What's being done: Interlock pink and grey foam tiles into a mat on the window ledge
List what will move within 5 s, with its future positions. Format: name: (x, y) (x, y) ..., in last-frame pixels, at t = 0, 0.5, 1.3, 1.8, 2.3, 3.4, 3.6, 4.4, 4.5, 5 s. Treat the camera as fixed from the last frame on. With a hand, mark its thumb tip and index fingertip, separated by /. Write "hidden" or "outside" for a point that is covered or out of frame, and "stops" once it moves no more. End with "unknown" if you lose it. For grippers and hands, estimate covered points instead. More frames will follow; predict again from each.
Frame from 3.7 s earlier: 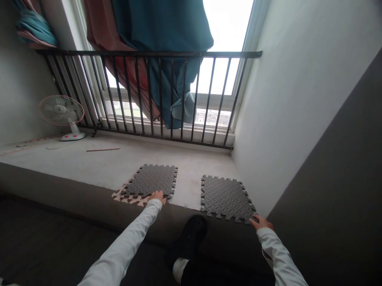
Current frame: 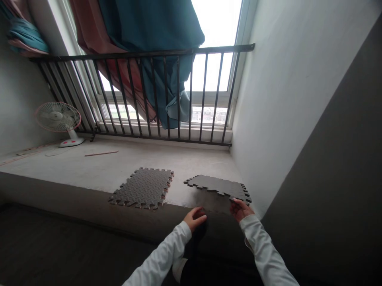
grey foam tile: (218, 187) (179, 170) (150, 181) (145, 184) (144, 185) (144, 186) (148, 186) (213, 198) stops
left hand: (204, 214)/(202, 207) (175, 183)/(174, 186) (152, 201)/(151, 196) (150, 203)/(149, 201) (150, 205)/(151, 203) (150, 205)/(151, 202) (161, 201)/(162, 197) (194, 223)/(191, 207) (194, 223)/(191, 208) (196, 219)/(192, 207)
right hand: (232, 198)/(236, 200) (213, 214)/(211, 205) (218, 210)/(217, 208) (218, 212)/(217, 210) (218, 220)/(216, 215) (222, 241)/(219, 229) (221, 241)/(218, 229) (233, 227)/(232, 218) (231, 229)/(230, 218) (231, 230)/(230, 217)

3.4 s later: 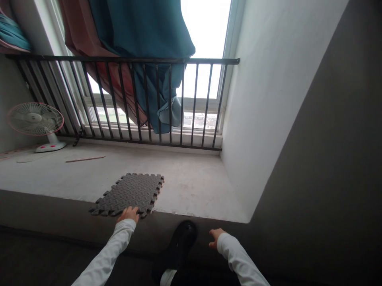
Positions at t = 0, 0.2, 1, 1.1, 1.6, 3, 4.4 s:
grey foam tile: (131, 193) (136, 193) (203, 202) (203, 202) (206, 201) (218, 198) (218, 197)
left hand: (137, 214)/(139, 211) (150, 208)/(150, 205) (184, 231)/(181, 214) (184, 231)/(181, 215) (186, 227)/(182, 214) (196, 220)/(189, 212) (182, 219)/(183, 207)
right hand: (211, 248)/(209, 235) (210, 248)/(208, 236) (222, 233)/(222, 223) (220, 234)/(220, 223) (220, 236)/(220, 222) (226, 230)/(230, 219) (228, 231)/(229, 216)

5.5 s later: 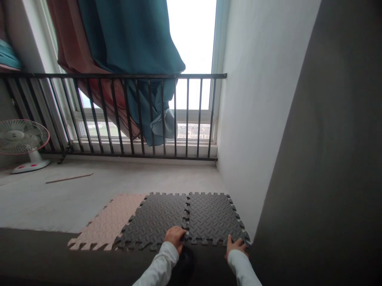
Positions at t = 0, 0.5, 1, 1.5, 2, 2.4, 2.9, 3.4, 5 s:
grey foam tile: (157, 219) (177, 227) (170, 222) (161, 218) (161, 215) stops
left hand: (180, 245)/(186, 233) (209, 256)/(212, 245) (198, 249)/(203, 239) (183, 242)/(188, 233) (183, 234)/(189, 227) (182, 235)/(188, 228) (184, 235)/(188, 227) (190, 230)/(190, 223) (193, 201)/(190, 195)
right hand: (229, 256)/(230, 236) (226, 256)/(229, 236) (227, 256)/(229, 236) (226, 256)/(229, 236) (226, 258)/(230, 237) (226, 258)/(229, 236) (225, 258)/(230, 237) (227, 257)/(230, 237) (223, 248)/(227, 227)

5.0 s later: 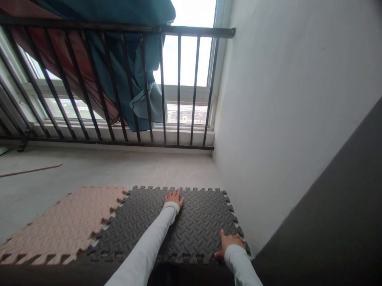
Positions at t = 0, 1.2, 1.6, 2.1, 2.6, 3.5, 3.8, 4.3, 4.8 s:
pink foam tile: (69, 223) (63, 222) (73, 215) (189, 215) (199, 220) (198, 183) (198, 177) stops
left hand: (183, 199)/(179, 191) (81, 245)/(82, 245) (102, 217)/(103, 213) (220, 259)/(218, 229) (161, 227)/(150, 214) (156, 242)/(146, 218) (155, 244)/(146, 218) unknown
right hand: (216, 260)/(221, 231) (228, 256)/(231, 233) (226, 260)/(227, 238) (235, 271)/(235, 250) (198, 265)/(205, 240) (197, 200)/(201, 195) (196, 190)/(200, 186) (195, 188)/(200, 184) (199, 187)/(202, 184)

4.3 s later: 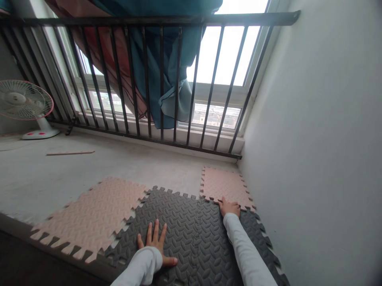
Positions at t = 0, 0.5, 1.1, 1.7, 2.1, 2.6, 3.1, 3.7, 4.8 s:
pink foam tile: (97, 215) (97, 215) (97, 215) (97, 215) (97, 215) (97, 215) (97, 215) (97, 215) (100, 202)
right hand: (220, 201)/(224, 198) (224, 201)/(228, 198) (223, 203)/(227, 204) (228, 208)/(242, 206) (236, 208)/(248, 208) (209, 206)/(216, 199) (202, 205)/(209, 198) (200, 208)/(208, 199) (233, 230)/(243, 219)

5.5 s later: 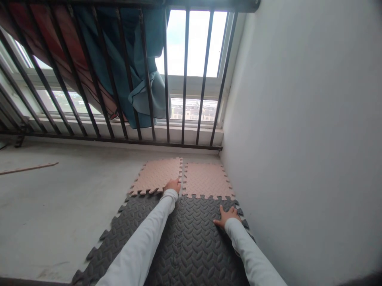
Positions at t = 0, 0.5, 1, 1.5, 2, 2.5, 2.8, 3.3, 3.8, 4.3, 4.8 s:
left hand: (178, 184)/(178, 182) (183, 189)/(183, 189) (183, 190)/(183, 190) (185, 192)/(183, 190) (188, 195)/(181, 187) (178, 200)/(176, 191) (174, 200)/(169, 190) (161, 193)/(160, 187) (149, 191)/(149, 190) (152, 195)/(150, 188) (149, 198)/(145, 190)

